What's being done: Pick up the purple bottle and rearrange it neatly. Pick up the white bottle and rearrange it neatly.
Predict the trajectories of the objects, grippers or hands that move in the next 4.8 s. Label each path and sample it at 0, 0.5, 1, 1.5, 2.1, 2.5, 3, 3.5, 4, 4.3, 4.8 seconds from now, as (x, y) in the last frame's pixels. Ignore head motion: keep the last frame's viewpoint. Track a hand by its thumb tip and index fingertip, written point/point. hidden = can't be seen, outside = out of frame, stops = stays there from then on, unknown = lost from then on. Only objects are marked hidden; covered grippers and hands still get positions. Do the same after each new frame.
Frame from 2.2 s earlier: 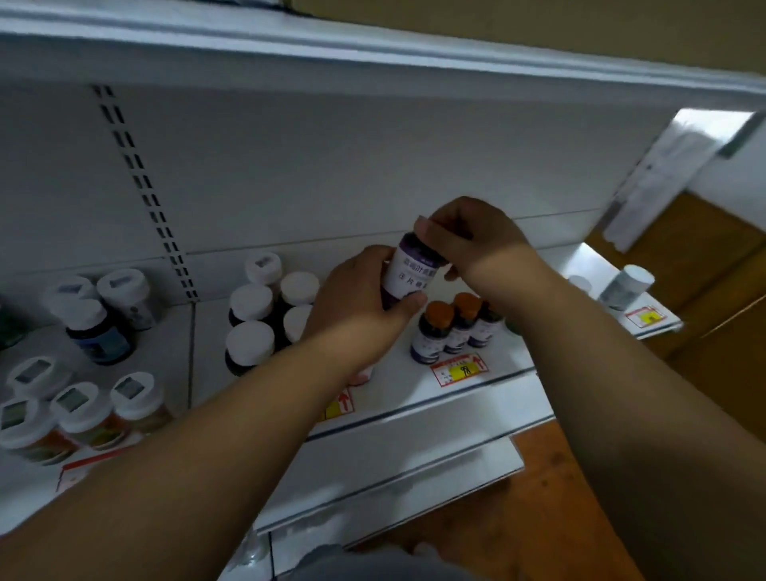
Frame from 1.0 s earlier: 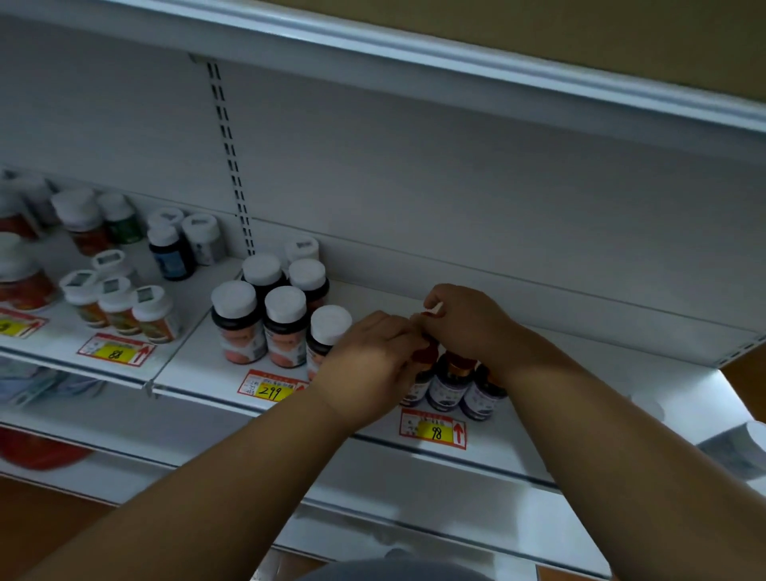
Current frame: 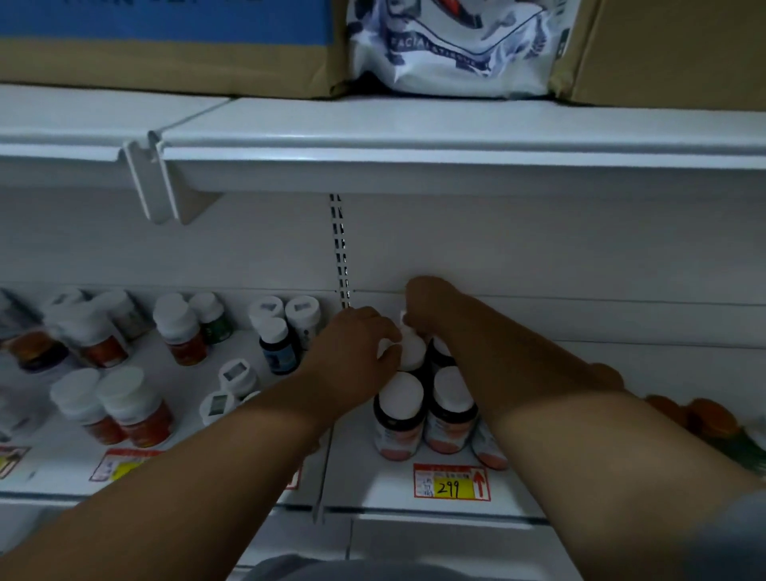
white bottle with gold-trimmed label: (408, 321) (444, 297) (560, 362) (433, 498) outside outside outside outside outside stops
left hand: (396, 348)/(395, 343) (443, 317)/(432, 297) (538, 365)/(537, 380) outside/(421, 487) outside outside outside outside outside outside outside/(36, 506)
right hand: (409, 315)/(414, 312) (451, 237)/(461, 264) (572, 300)/(571, 324) (441, 445)/(424, 445) outside outside outside outside outside outside (0, 532)/outside

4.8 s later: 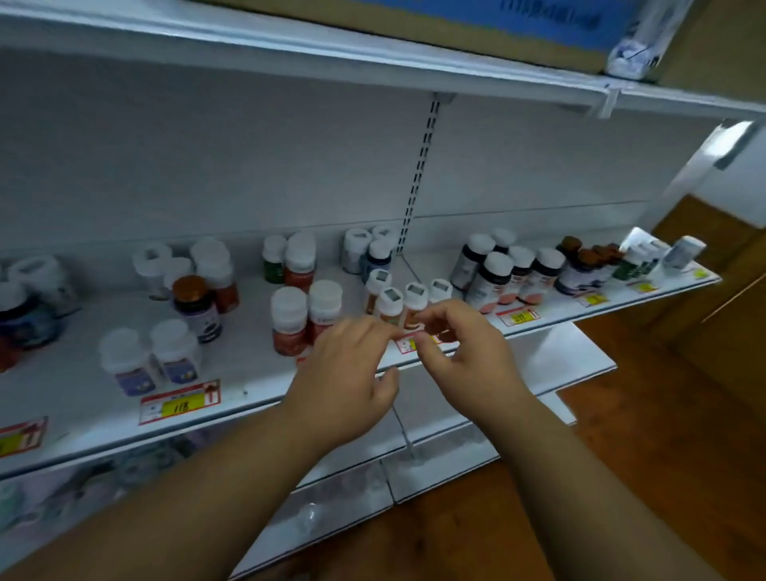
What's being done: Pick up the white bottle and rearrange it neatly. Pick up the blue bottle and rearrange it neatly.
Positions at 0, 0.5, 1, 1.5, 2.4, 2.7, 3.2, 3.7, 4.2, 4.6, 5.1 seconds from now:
blue bottle with white cap: (377, 260) (377, 260) (381, 256) (356, 236) outside outside stops
red bottle with white cap: outside outside outside outside outside outside outside outside (24, 345) (287, 329) (354, 305)
left hand: (392, 372)/(399, 335) (414, 289)/(410, 267) (407, 267)/(393, 249) (379, 250)/(363, 230) outside outside outside outside (9, 398)/(17, 343) (265, 352)/(256, 313) (342, 324)/(325, 269)
right hand: (416, 336)/(416, 326) (417, 250)/(412, 234) (385, 244)/(383, 236) (374, 211)/(362, 199) outside outside outside outside outside (279, 302)/(289, 279) (352, 301)/(352, 267)

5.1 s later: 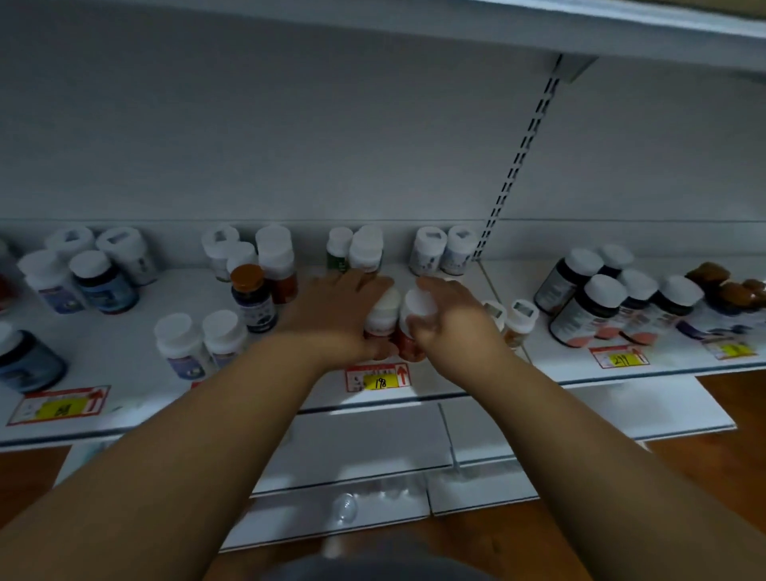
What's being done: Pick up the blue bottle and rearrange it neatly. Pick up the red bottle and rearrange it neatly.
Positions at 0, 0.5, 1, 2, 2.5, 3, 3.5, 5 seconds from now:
white bottle with blue logo: (427, 250) (427, 250) (427, 250) (453, 240) (680, 312) outside outside outside
left hand: (398, 343)/(388, 274) (380, 329)/(377, 276) (414, 319)/(399, 252) (442, 279)/(424, 244) (726, 374)/(679, 305) outside outside outside
right hand: (413, 318)/(419, 277) (403, 322)/(405, 283) (436, 255)/(431, 238) (463, 228)/(480, 221) (741, 286)/(738, 291) outside outside outside

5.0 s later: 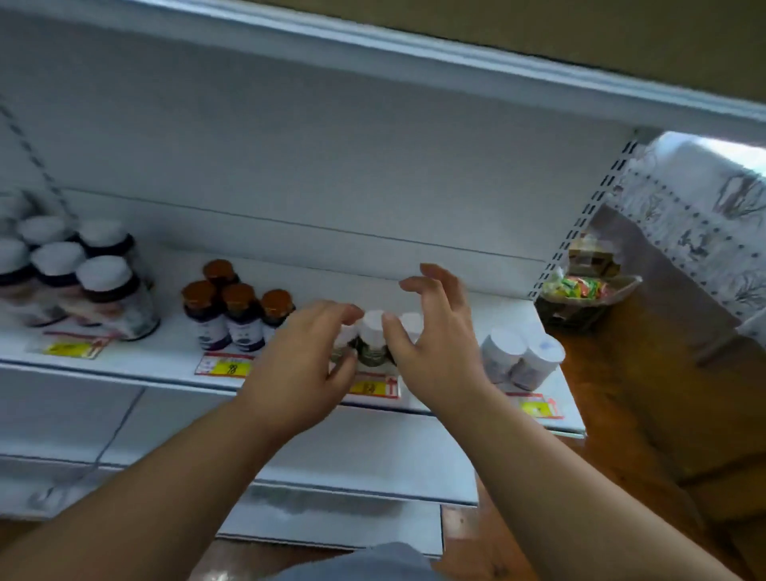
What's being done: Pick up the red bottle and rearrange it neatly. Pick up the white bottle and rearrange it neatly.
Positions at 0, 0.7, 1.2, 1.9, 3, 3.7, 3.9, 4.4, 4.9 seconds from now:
white bottle with blue logo: (8, 218) (8, 218) (0, 213) outside (545, 431) (572, 361) stops
left hand: (354, 352)/(359, 314) outside outside outside (506, 423)/(514, 386) (551, 369)/(538, 321) (552, 367)/(538, 322) (534, 359)/(514, 302) (248, 356)/(240, 323)
right hand: (387, 315)/(400, 284) outside outside outside (550, 425)/(577, 410) (568, 370)/(578, 350) (568, 370)/(575, 349) (551, 348)/(569, 325) (250, 326)/(258, 297)

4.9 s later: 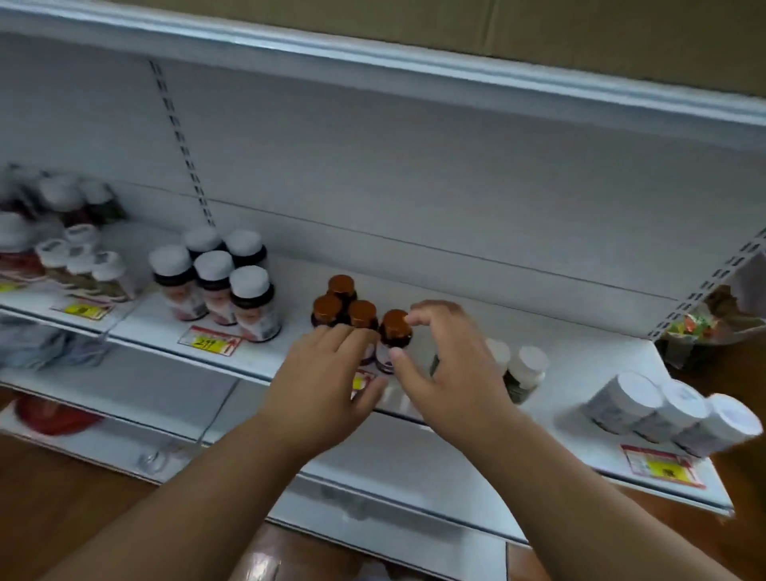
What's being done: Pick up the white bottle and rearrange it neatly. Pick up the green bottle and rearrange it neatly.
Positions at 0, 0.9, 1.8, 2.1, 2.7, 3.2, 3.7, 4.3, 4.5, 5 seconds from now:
red bottle with white cap: (67, 201) (67, 201) (31, 193) outside outside stops
green bottle with white cap: (103, 201) (103, 201) hidden hidden hidden (75, 197) outside outside (0, 376) (329, 388)
left hand: (384, 376)/(374, 342) outside outside outside outside outside outside outside outside/(67, 353) (315, 426)/(357, 375)
right hand: (394, 350)/(403, 322) outside (12, 176)/(25, 163) outside outside/(3, 178) (74, 190)/(84, 185) outside outside (1, 349)/(13, 344) (348, 368)/(367, 353)

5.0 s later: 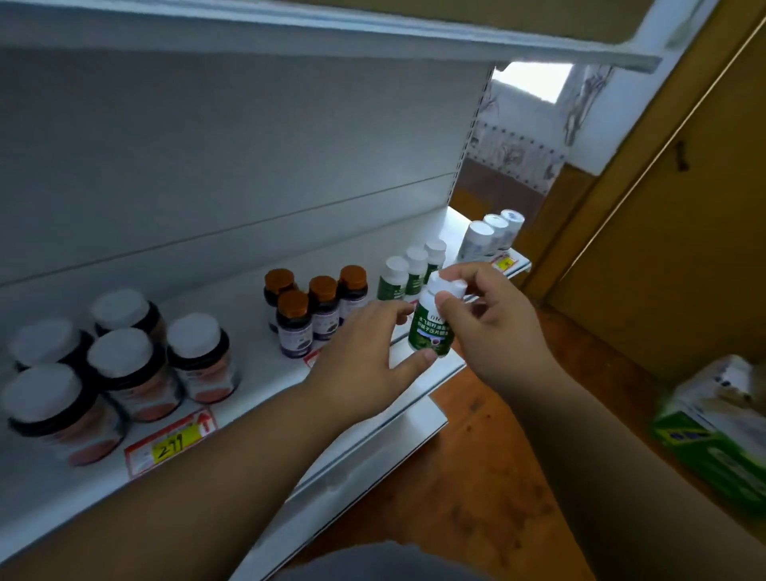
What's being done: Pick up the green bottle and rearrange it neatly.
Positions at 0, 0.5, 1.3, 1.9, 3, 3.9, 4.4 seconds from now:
green bottle with white cap: (436, 314) (443, 210) (388, 253) (381, 265) stops
green bottle with white cap: outside outside outside outside outside outside (507, 424)
left hand: (435, 350)/(419, 305) (435, 282)/(417, 258) (421, 297)/(408, 272) (231, 398)/(207, 374) unknown
right hand: (442, 289)/(442, 273) (436, 202)/(436, 189) (380, 248)/(357, 242) (213, 322)/(193, 310) outside outside (523, 400)/(532, 390)

